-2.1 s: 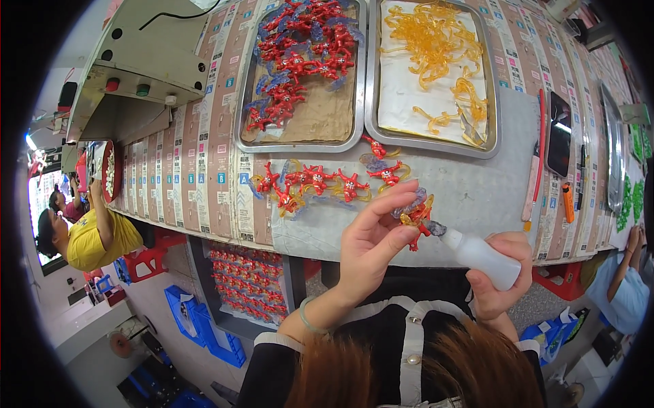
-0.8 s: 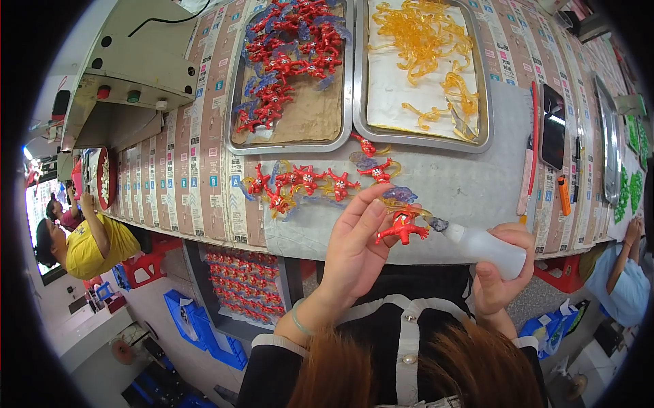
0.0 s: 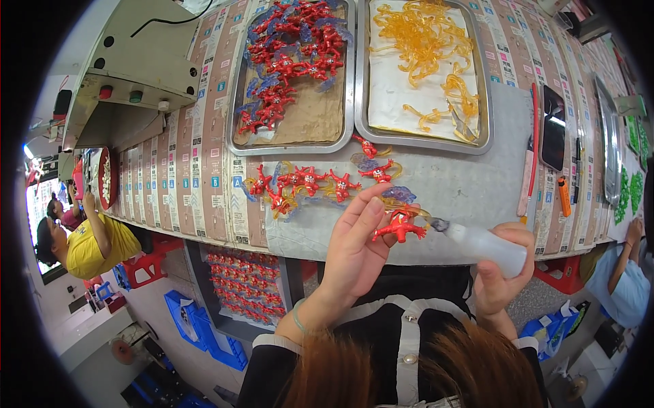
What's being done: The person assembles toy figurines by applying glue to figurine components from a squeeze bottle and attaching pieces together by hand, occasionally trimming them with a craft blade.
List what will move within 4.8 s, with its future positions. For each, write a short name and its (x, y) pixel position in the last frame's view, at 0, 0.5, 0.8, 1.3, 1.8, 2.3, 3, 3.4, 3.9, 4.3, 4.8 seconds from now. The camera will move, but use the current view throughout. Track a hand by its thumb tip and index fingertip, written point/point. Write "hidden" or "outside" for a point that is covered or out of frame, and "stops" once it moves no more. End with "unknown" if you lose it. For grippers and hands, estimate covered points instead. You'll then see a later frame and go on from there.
red figurine with blue and yellow parts: (400, 224) (423, 226) (420, 233) (416, 237) (391, 211) (391, 212) (391, 212) (386, 209) (406, 224) (411, 230) (424, 169)
white glue squeeze bottle: (487, 248) (475, 219) (469, 226) (473, 231) (490, 262) (485, 260) (484, 262) (533, 221) (507, 168) stops
left hand: (370, 205)/(386, 186) (422, 239)/(416, 200) (417, 239)/(418, 209) (416, 237)/(411, 218) (406, 221)/(392, 217) (405, 224)/(391, 219) (406, 222)/(392, 221) (397, 218)/(389, 207) (414, 238)/(410, 225) (418, 243)/(415, 228) (266, 111)/(257, 107)
right hand: (478, 269)/(501, 233) (509, 207)/(471, 198) (501, 215)/(467, 208) (505, 219)/(470, 214) (468, 288)/(510, 250) (463, 280)/(504, 246) (459, 281)/(503, 250) (534, 236)/(544, 216) (475, 223)/(498, 196) (436, 245)/(436, 230) (440, 171)/(445, 156)

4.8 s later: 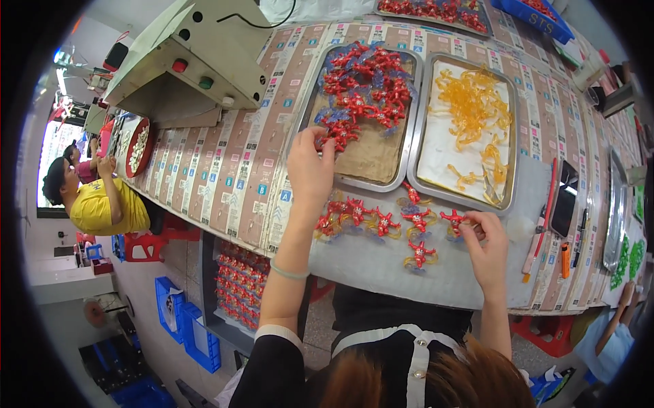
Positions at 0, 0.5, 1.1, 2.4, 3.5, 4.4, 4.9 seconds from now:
red figurine with blue and yellow parts: (455, 221) (452, 253) (451, 265) (452, 263) (457, 268) (447, 271) hidden
pink craft knife: (534, 246) (534, 246) (534, 246) (534, 246) (536, 284) (466, 300) (460, 290)
left hand: (331, 141)/(323, 134) (437, 236)/(447, 226) (442, 270)/(452, 256) (452, 287)/(459, 229) (455, 313)/(471, 244) (452, 304)/(463, 252) unknown
right hand: (467, 225)/(473, 213) (449, 258)/(460, 256) (453, 270)/(484, 258) (469, 280)/(472, 274) (533, 289)/(534, 271) (464, 307)/(471, 289) (463, 299)/(469, 279)

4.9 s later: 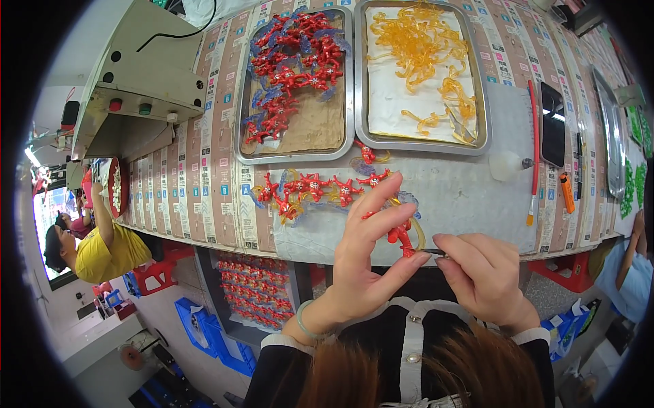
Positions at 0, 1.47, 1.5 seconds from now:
pink craft knife: (439, 252) (482, 220) (482, 221)
right hand: (444, 263)/(444, 240) (468, 230)/(448, 223) (468, 231)/(449, 221)

